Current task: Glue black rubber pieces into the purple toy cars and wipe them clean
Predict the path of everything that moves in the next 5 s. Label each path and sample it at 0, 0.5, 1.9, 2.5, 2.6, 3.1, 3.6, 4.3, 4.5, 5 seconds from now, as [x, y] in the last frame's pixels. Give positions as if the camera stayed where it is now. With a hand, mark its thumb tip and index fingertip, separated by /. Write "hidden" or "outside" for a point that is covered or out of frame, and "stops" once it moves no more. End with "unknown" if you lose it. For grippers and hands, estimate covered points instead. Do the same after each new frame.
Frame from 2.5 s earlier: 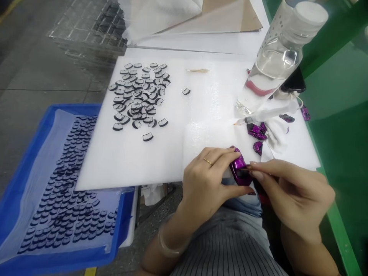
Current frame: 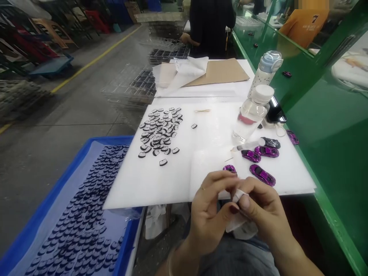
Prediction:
purple toy car: [230, 170] [230, 170] [232, 177] [232, 178] [232, 178] [232, 177] [321, 177] [318, 199] stops
purple toy car: [292, 137] [292, 137] [292, 137] [292, 137] [292, 137] [292, 137] [292, 137] [272, 161] [231, 181] [229, 190]
white wiping cloth: [239, 211] [265, 180] [250, 181] [246, 178] [247, 178] [262, 152] [266, 158] stops
glue syringe: [251, 145] [251, 145] [251, 145] [251, 145] [251, 145] [251, 145] [251, 145] [251, 145] [251, 145] [276, 153]
small black rubber piece: [189, 205] [221, 186] [234, 186] [233, 184] [233, 186] hidden hidden hidden hidden hidden
left hand: [239, 204]/[241, 185] [217, 181]/[226, 179] [235, 187]/[234, 178] [232, 190]/[232, 175] [232, 191]/[232, 175] [240, 200]/[234, 183] [241, 203]/[234, 179] [238, 196]/[233, 168] [225, 192]/[232, 175] [234, 204]/[231, 179]
right hand: [239, 197]/[241, 205] [248, 180]/[256, 181] [241, 182]/[241, 181] [237, 179]/[246, 185] [239, 181]/[242, 184] [261, 160]/[259, 153] [316, 179]/[327, 178] [278, 171]/[275, 158] [235, 181]/[231, 174] [249, 161]/[245, 157]

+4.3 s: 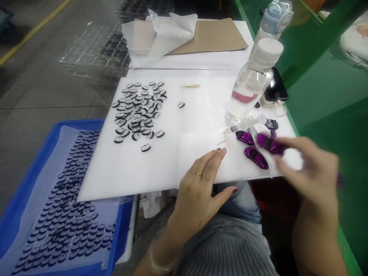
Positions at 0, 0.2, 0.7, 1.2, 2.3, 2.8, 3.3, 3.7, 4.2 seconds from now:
purple toy car: [269, 143] [222, 166] [221, 175] [223, 174] stops
glue syringe: [244, 126] [244, 126] [277, 132] [280, 158] [277, 191] [274, 195] [241, 120] [247, 124] [247, 124]
toothpick: [221, 142] [221, 142] [221, 142] [221, 142] [221, 142] [221, 142] [221, 142] [220, 145] [230, 154]
left hand: [231, 181]/[225, 151] [216, 178]/[224, 160] [226, 189]/[223, 164] [228, 183]/[223, 161] [231, 182]/[225, 161] [232, 183]/[225, 163] [235, 187]/[224, 162] [235, 187]/[225, 163] [234, 190]/[212, 160]
right hand: [275, 153]/[273, 139] [228, 166]/[223, 158] [245, 142]/[240, 138] [302, 162]/[265, 183] [277, 176]/[274, 209] [251, 178]/[273, 208] [270, 107]/[234, 117] [228, 144]/[223, 146] [238, 156]/[238, 152]

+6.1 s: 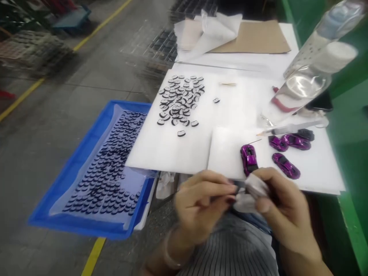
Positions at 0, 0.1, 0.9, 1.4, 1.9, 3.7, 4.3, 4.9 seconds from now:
white wiping cloth: [252, 193] [256, 189] [263, 167] [272, 177] [270, 171] [326, 55] [262, 160] [296, 177]
clear bottle with white cap: [302, 86] [302, 86] [302, 86] [302, 86] [302, 86] [295, 93] [295, 88] [295, 88]
small black rubber piece: [237, 192] [238, 189] [251, 169] [256, 167] [253, 167] [251, 163] [247, 164] [254, 174]
left hand: [217, 198]/[217, 194] [264, 200]/[260, 192] [256, 167]/[258, 162] [259, 165]/[256, 160] [259, 165]/[256, 160] [247, 161]/[251, 157] [257, 163]/[255, 158] [258, 175]/[255, 165]
right hand: [256, 201]/[252, 197] [261, 193]/[255, 196] [269, 179]/[260, 175] [275, 180]/[269, 181] [269, 180]/[259, 174] [329, 61]/[342, 50] [265, 174]/[256, 169] [288, 175]/[285, 174]

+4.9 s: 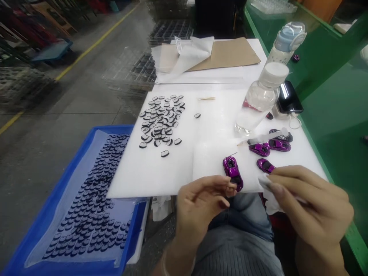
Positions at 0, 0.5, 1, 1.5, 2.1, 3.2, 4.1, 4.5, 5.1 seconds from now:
purple toy car: [233, 173] [233, 171] [232, 173] [232, 174] [232, 175] [231, 177] [228, 177] [242, 178] [241, 176]
white wiping cloth: [269, 188] [253, 180] [251, 179] [253, 178] [248, 181] [286, 151] stops
small black rubber piece: [228, 192] [235, 180] [233, 179] [234, 180] [235, 180] [235, 180] hidden hidden hidden
left hand: [231, 192]/[230, 181] [235, 180]/[235, 171] [231, 182]/[234, 168] [230, 186]/[233, 168] [233, 185]/[233, 171] [229, 194]/[225, 171] [224, 179]/[233, 164] [235, 168]/[242, 164] [234, 170]/[242, 166]
right hand: [264, 185]/[260, 186] [243, 176]/[242, 177] [241, 175]/[248, 183] [243, 176]/[244, 181] [253, 175]/[253, 176] [246, 181]/[246, 173] [235, 179]/[235, 162] [241, 185]/[250, 169] [243, 186]/[244, 175]

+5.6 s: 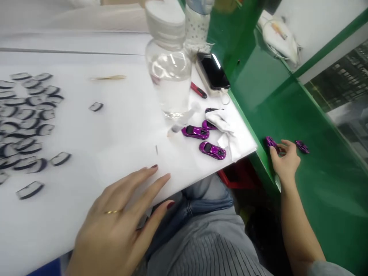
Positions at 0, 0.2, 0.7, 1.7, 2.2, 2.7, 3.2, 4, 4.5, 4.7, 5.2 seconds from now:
purple toy car: [272, 144] [284, 158] [284, 158] hidden hidden hidden hidden hidden hidden hidden hidden
purple toy car: [302, 146] [307, 148] [169, 184] [164, 190] [165, 189] [166, 188] [169, 186] [170, 188] [174, 187] [172, 184] [175, 184]
glue syringe: [181, 120] [181, 120] [181, 120] [233, 147] [229, 156] [228, 190] [218, 207] [171, 113] stops
toothpick: [156, 150] [156, 150] [156, 150] [156, 150] [156, 150] [156, 150] [156, 150] [151, 151] [123, 158] [193, 185] [155, 156]
left hand: [162, 198]/[170, 175] [164, 197]/[172, 174] [174, 192]/[169, 167] [183, 193]/[174, 168] [183, 192]/[174, 168] [183, 191]/[176, 171] [189, 190]/[177, 170] [187, 190]/[177, 173] [189, 188]/[177, 175] [194, 187]/[176, 168] [191, 188]/[176, 171]
right hand: [274, 146]/[282, 141] [306, 147]/[306, 148] [205, 166]/[189, 162] [248, 130]/[226, 171] [213, 165]/[220, 187] [200, 194]/[224, 204] [153, 212]/[221, 219] [156, 157]/[150, 154] [137, 164]/[115, 170] [203, 187]/[194, 190] [169, 157]/[155, 158]

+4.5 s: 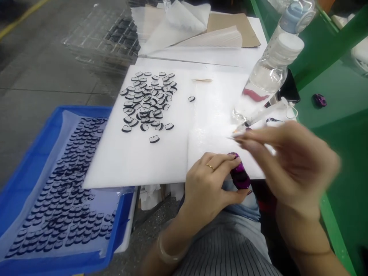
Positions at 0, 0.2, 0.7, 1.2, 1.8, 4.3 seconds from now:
purple toy car: [239, 172] [239, 170] [239, 172] [235, 158] [239, 145] [239, 145]
white wiping cloth: [282, 115] [282, 115] [282, 115] [286, 137] [301, 172] hidden
toothpick: [233, 138] [259, 177] [249, 144] [219, 138] stops
left hand: [245, 180]/[240, 165] [250, 181]/[240, 159] [246, 181]/[239, 161] [236, 169]/[237, 149] [280, 175]/[290, 159] [217, 169]/[218, 167]
right hand: [238, 144]/[234, 143] [263, 184]/[268, 180] [254, 148]/[254, 145] [298, 122]/[295, 133] [345, 157]/[324, 170] unknown

